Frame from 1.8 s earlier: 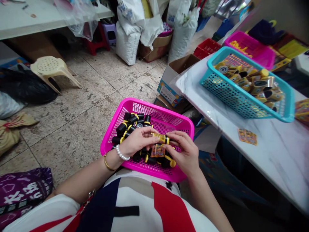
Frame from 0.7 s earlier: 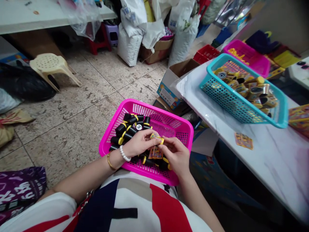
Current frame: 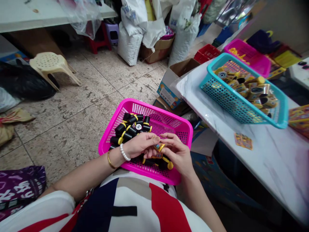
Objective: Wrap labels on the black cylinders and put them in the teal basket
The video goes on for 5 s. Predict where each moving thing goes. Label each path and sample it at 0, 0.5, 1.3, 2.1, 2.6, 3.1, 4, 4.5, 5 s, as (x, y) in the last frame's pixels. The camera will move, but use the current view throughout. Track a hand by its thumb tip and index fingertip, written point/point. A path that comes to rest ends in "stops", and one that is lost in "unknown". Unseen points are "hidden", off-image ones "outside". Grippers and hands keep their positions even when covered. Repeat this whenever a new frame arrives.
black cylinder with yellow cap: (158, 146) (280, 74) hidden hidden hidden hidden hidden hidden hidden
yellow printed label: hidden (160, 153) (157, 151) (156, 145) (143, 148) (107, 159) (132, 142) stops
left hand: (162, 139)/(159, 146) (160, 142)/(160, 142) (161, 146)/(158, 142) (161, 147)/(158, 148) unknown
right hand: (161, 151)/(161, 141) (279, 88)/(292, 72) (162, 147)/(161, 150) (163, 141)/(162, 147) unknown

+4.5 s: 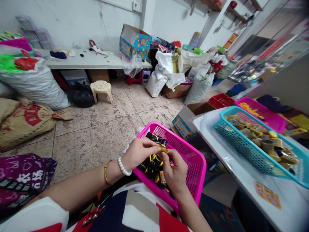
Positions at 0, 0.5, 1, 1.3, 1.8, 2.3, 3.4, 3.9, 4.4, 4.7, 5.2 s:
black cylinder with yellow cap: hidden hidden hidden hidden (185, 156) (186, 151) (166, 155) (165, 155) (164, 155) (160, 156) (160, 152)
yellow printed label: (163, 150) (161, 150) (158, 154) (159, 154) (157, 152) (158, 153) (159, 151) (160, 152) hidden hidden hidden
left hand: (161, 148)/(160, 148) (162, 151)/(160, 152) (162, 151)/(160, 154) (160, 151)/(158, 152) (159, 147)/(157, 151) (161, 148)/(158, 152) (159, 148)/(158, 149) (157, 147)/(156, 148) (165, 156)/(162, 153) (164, 157)/(163, 155) (163, 153)/(162, 151)
right hand: (164, 154)/(162, 154) (163, 154)/(160, 158) (181, 168)/(182, 167) (185, 171)/(178, 159) (186, 153)/(184, 148) (191, 148)/(183, 144) (167, 157)/(166, 150) unknown

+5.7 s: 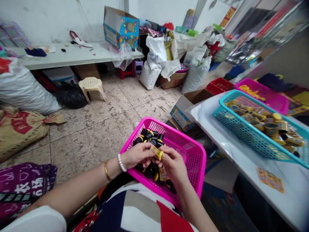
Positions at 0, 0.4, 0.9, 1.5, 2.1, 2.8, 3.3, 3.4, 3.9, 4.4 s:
yellow printed label: (164, 174) (164, 174) (164, 174) (165, 173) (166, 170) (167, 166) (166, 168) (166, 167) (164, 160) (175, 153)
left hand: (157, 151)/(156, 155) (160, 151)/(156, 158) (162, 155)/(158, 159) (160, 161)/(157, 160) (159, 161)/(157, 161) (163, 158)/(160, 159) (169, 162)/(168, 162) (168, 161)/(167, 160) (168, 159)/(164, 158) (176, 155)/(171, 155)
right hand: (162, 156)/(161, 151) (158, 162)/(158, 152) (295, 114)/outside (169, 171)/(167, 165) (167, 170)/(162, 164) (174, 157)/(170, 159) (170, 161)/(164, 160) (170, 161)/(165, 165) (171, 164)/(168, 163) (178, 156)/(174, 160)

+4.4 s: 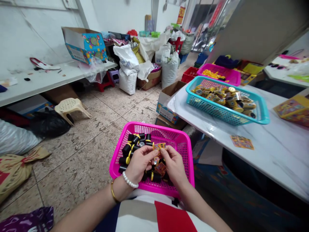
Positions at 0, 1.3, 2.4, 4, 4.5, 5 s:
black cylinder with yellow cap: hidden hidden (155, 136) hidden hidden (145, 139)
yellow printed label: (159, 148) (155, 149) (138, 139) hidden hidden hidden
left hand: (158, 149)/(156, 151) (153, 148)/(154, 150) (137, 136)/(139, 137) unknown
right hand: (162, 149)/(160, 154) (158, 151)/(158, 153) (155, 139)/(152, 135) unknown

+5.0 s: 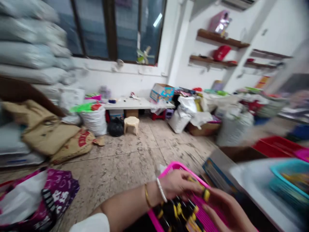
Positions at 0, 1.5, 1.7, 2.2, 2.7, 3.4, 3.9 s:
black cylinder with yellow cap: (201, 191) (198, 204) (197, 200) (199, 198) (199, 206) (248, 201) hidden
left hand: (205, 193)/(203, 190) (204, 200)/(200, 202) (204, 197)/(199, 201) (206, 205)/(205, 196) (202, 198)/(196, 203) (203, 199)/(199, 204) (200, 197)/(196, 201)
right hand: (209, 207)/(210, 193) (203, 210)/(203, 207) (203, 210)/(204, 203) (207, 205)/(205, 205) (205, 208)/(202, 203) (256, 210)/(257, 200) (198, 224)/outside

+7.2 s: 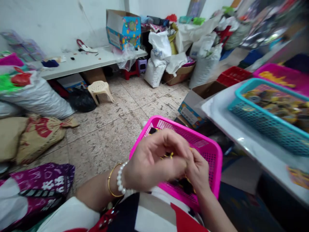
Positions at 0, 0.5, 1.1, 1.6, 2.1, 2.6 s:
yellow printed label: hidden (186, 148) (183, 145) (184, 145) (179, 141) (166, 132)
left hand: (185, 158)/(181, 160) (181, 143)/(182, 145) (178, 140)/(179, 141) (178, 141)/(181, 140) (181, 145)/(176, 142) (167, 130)/(167, 130)
right hand: (187, 150)/(183, 157) (187, 153)/(186, 161) (185, 150)/(185, 158) (183, 150)/(182, 154) (182, 143)/(181, 152) (176, 147)/(169, 140)

